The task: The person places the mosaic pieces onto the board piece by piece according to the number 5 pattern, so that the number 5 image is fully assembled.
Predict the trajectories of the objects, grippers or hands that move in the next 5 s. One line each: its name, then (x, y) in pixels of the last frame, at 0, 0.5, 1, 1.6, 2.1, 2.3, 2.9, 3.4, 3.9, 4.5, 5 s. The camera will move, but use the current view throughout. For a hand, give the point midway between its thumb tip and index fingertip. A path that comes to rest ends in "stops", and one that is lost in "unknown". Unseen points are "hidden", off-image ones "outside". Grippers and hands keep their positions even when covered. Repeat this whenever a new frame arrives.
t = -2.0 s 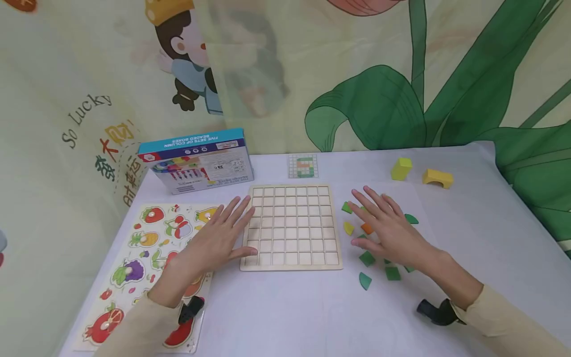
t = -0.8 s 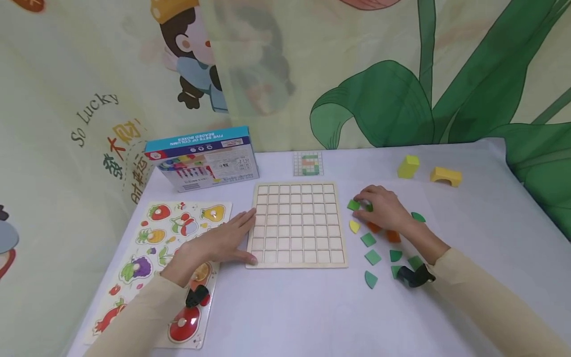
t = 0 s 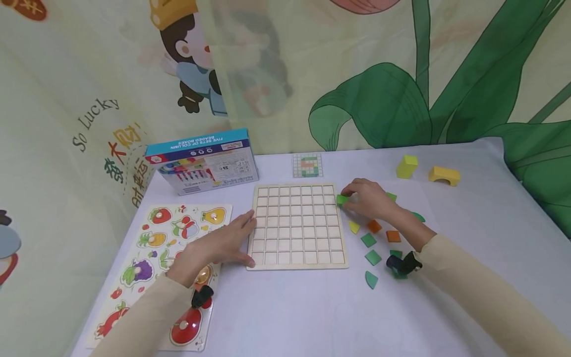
light green square tile: (343, 200) (320, 198) stops
light green square tile: (392, 197) (392, 197) (392, 197) (392, 197) (392, 197) (392, 197) (391, 199) (377, 194) (330, 195) (306, 199) (307, 200)
right hand: (343, 201) (320, 199) (318, 200) (324, 195) (379, 188) (390, 193) (391, 199) (377, 195) (329, 195) (304, 200) (305, 201)

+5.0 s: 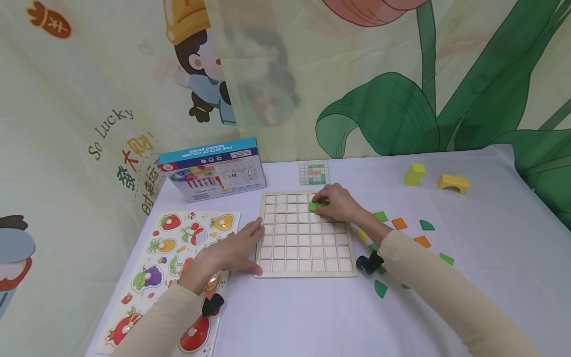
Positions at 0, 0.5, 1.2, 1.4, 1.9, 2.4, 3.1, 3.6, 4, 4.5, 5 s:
light green square tile: (380, 216) (380, 216) (380, 216) (380, 216) (381, 217) (378, 215) (321, 205) (304, 207) stops
right hand: (312, 207) (316, 206) (367, 203) (377, 209) (379, 218) (378, 215) (321, 207) (301, 207) (300, 209) (302, 208) (326, 200)

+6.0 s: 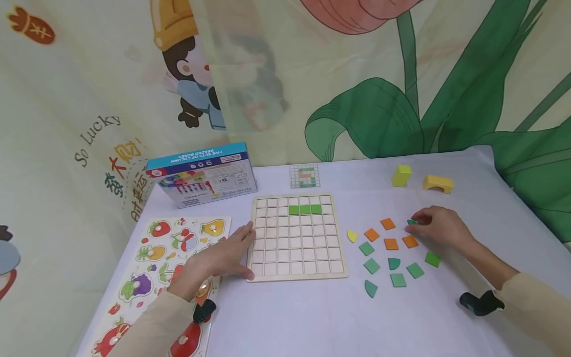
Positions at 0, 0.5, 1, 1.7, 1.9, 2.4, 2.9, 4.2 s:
dark green quarter-circle tile: (413, 222) (411, 223) (379, 210) (296, 208) (286, 209) stops
right hand: (410, 225) (411, 226) (378, 212) (294, 210) (284, 210) (280, 212) (279, 212) (362, 212)

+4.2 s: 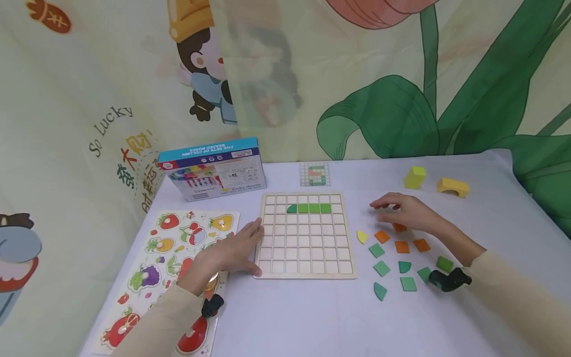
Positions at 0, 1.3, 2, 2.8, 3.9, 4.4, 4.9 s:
orange square tile: (400, 227) (382, 217) (311, 219) (291, 218) stops
orange square tile: (382, 236) (382, 236) (382, 236) (382, 236) (382, 236) (382, 237) (368, 227)
right hand: (373, 213) (384, 217) (311, 220) (290, 220) (361, 222) (382, 239) (366, 229)

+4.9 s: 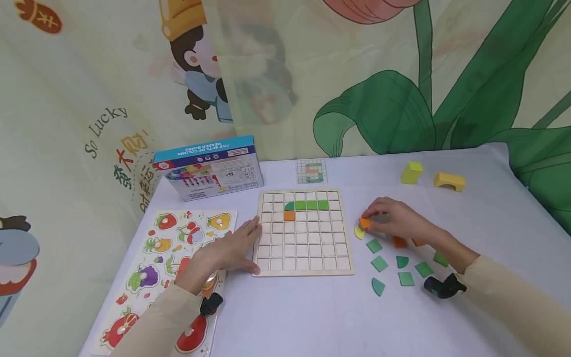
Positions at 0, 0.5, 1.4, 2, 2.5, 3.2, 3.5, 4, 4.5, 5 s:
orange square tile: (365, 223) (305, 225) (289, 226) stops
orange square tile: (400, 242) (400, 242) (400, 242) (400, 242) (400, 242) (398, 241) (395, 239) (351, 220) (303, 226) (301, 226)
right hand: (364, 226) (304, 226) (287, 227) (306, 223) (368, 225) (397, 244) (393, 241) (348, 223) (300, 226) (297, 228)

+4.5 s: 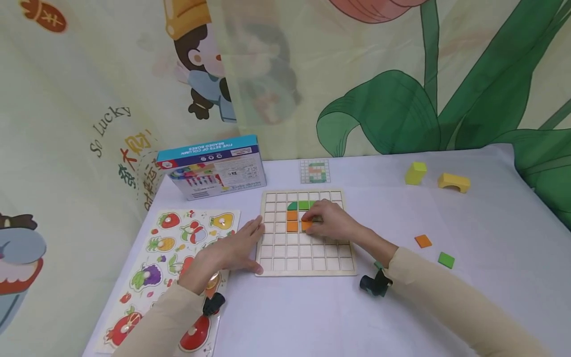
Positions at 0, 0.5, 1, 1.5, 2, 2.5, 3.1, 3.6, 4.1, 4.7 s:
orange square tile: (423, 241) (423, 241) (423, 241) (423, 241) (423, 241) (423, 240) (399, 229) (334, 226) (316, 226) (316, 226)
right hand: (303, 227) (300, 228) (305, 226) (339, 217) (403, 231) (415, 242) (394, 233) (330, 228) (311, 228) (317, 225)

